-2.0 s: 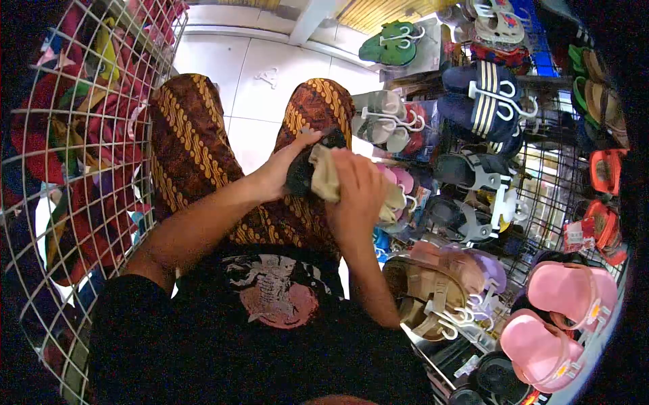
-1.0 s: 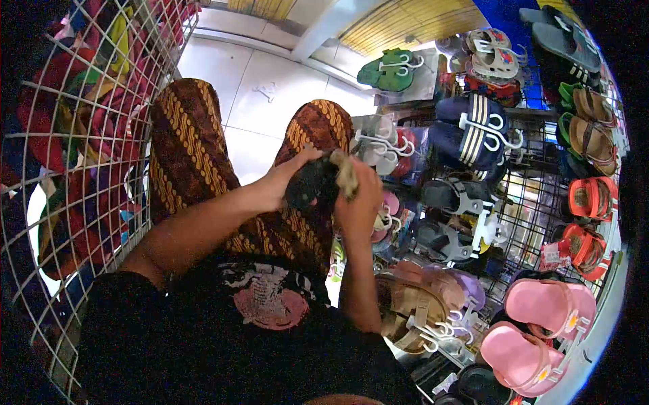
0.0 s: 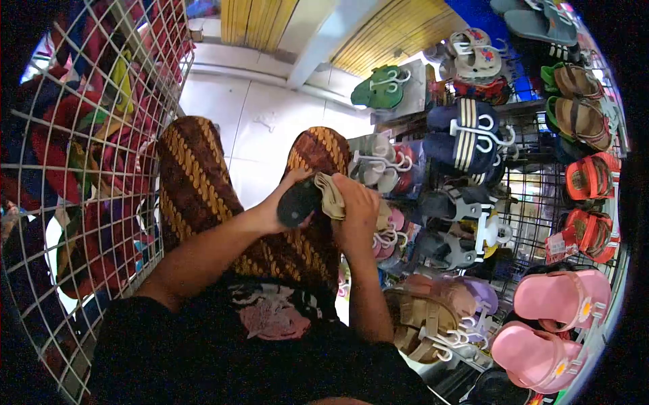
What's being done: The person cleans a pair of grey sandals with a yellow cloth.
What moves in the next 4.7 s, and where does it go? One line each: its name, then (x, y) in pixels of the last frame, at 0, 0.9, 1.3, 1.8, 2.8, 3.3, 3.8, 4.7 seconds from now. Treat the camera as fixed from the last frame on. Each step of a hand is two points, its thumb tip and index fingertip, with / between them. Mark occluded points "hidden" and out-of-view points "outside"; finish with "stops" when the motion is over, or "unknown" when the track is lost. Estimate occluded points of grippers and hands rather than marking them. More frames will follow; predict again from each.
pair of grey sandals: (300, 200) (299, 92) (326, 221) (344, 210) (316, 238) (310, 199) (305, 188) (335, 190)
yellow cloth: (331, 196) (336, 198) (360, 195) (373, 213) (354, 258) (361, 239) (354, 234) (360, 182)
left hand: (305, 188)/(314, 181) (311, 99)/(301, 68) (345, 264)/(338, 230) (349, 231)/(357, 196) (337, 193)/(324, 178) (301, 179)/(281, 165) (294, 180)/(286, 160) (335, 187)/(341, 162)
right hand: (331, 206)/(335, 177) (331, 205)/(344, 181) (355, 195)/(364, 189) (375, 205)/(372, 198) (346, 268)/(345, 247) (359, 233)/(354, 225) (353, 224)/(354, 215) (350, 189)/(358, 174)

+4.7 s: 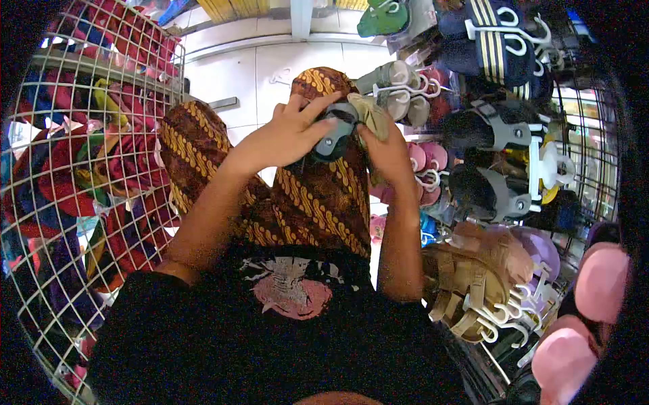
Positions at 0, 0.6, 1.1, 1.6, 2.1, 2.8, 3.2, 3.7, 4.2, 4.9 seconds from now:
pair of grey sandals: (333, 132) (346, 132) (337, 118) (180, 44) (188, 62) (226, 53) (224, 54) (232, 47) (239, 53) (231, 56)
yellow cloth: (370, 116) (355, 178) (357, 166) (358, 167) (353, 155) (334, 119) (249, 62) (260, 43) (279, 47) (260, 59)
left hand: (330, 128)/(335, 98) (337, 130)/(338, 111) (324, 126)/(323, 111) (145, 49)/(168, 41) (181, 61)/(193, 50) (207, 49)/(231, 37) (210, 48)/(237, 37) (224, 31)/(238, 21) (226, 41)/(242, 32) (229, 41)/(235, 35)
right hand: (358, 127)/(368, 108) (362, 191)/(349, 159) (355, 182)/(348, 141) (354, 174)/(360, 141) (355, 174)/(360, 135) (340, 136)/(338, 96) (246, 70)/(226, 46) (267, 54)/(256, 28) (270, 59)/(252, 43) (262, 68)/(241, 50)

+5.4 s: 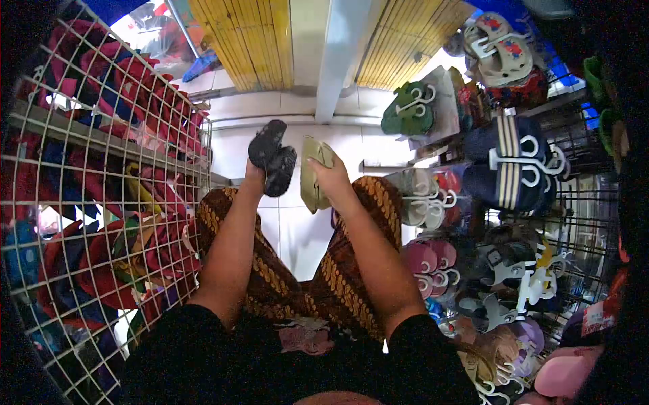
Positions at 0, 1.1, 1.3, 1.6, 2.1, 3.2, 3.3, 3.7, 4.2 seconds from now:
pair of grey sandals: (272, 158) (312, 214) (307, 214) (313, 224) (364, 297) (345, 305) (349, 303) (345, 275) (355, 288)
yellow cloth: (314, 174) (384, 332) (386, 373) (403, 339) (348, 331) (375, 301) (396, 292) (381, 296) (381, 293)
left hand: (277, 148)/(275, 130) (306, 198)/(321, 170) (314, 208)/(329, 184) (324, 222)/(338, 221) (346, 298)/(356, 293) (347, 300)/(354, 297) (341, 296)/(350, 291) (336, 280)/(337, 263) (347, 292)/(353, 267)
right hand: (307, 163)/(313, 150) (399, 318)/(381, 301) (392, 386)/(349, 346) (395, 359)/(375, 317) (364, 343)/(369, 318) (380, 317)/(395, 294) (383, 312)/(405, 289) (376, 311)/(401, 291) (377, 309)/(400, 288)

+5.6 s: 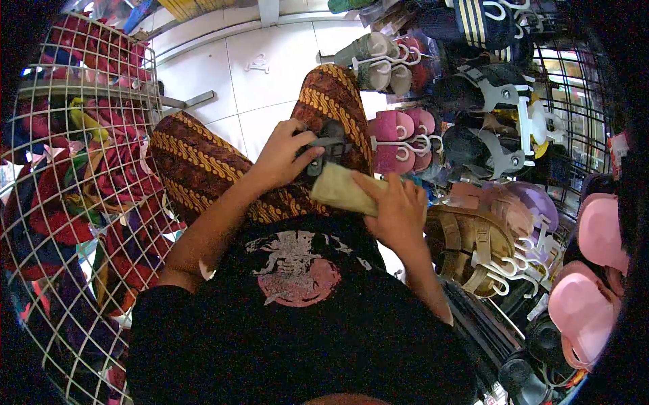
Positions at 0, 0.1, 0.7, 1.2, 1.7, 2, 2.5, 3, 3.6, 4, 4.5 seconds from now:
pair of grey sandals: (324, 148) (324, 147) (321, 141) (324, 143) (329, 137) (323, 137) (322, 130) (324, 134) (327, 142) stops
yellow cloth: (346, 189) (350, 191) (353, 165) (353, 162) (362, 157) (371, 152) (348, 161) (347, 155) (381, 149) (374, 145) (380, 137)
left hand: (318, 152)/(312, 143) (319, 149)/(314, 139) (311, 152)/(317, 124) (335, 148)/(362, 121) (342, 143)/(339, 107) (329, 125)/(303, 121) (321, 126)/(298, 119) (322, 127)/(305, 119) (334, 148)/(316, 119) (335, 153)/(318, 120) (328, 140)/(315, 113)
right hand: (374, 215)/(360, 173) (375, 211)/(363, 170) (355, 185)/(372, 152) (357, 184)/(370, 148) (357, 175)/(381, 147) (365, 170)/(387, 146) (368, 187)/(368, 152) (363, 183)/(366, 148) (386, 172)/(387, 156) (391, 169)/(389, 141) (386, 161)/(395, 146)

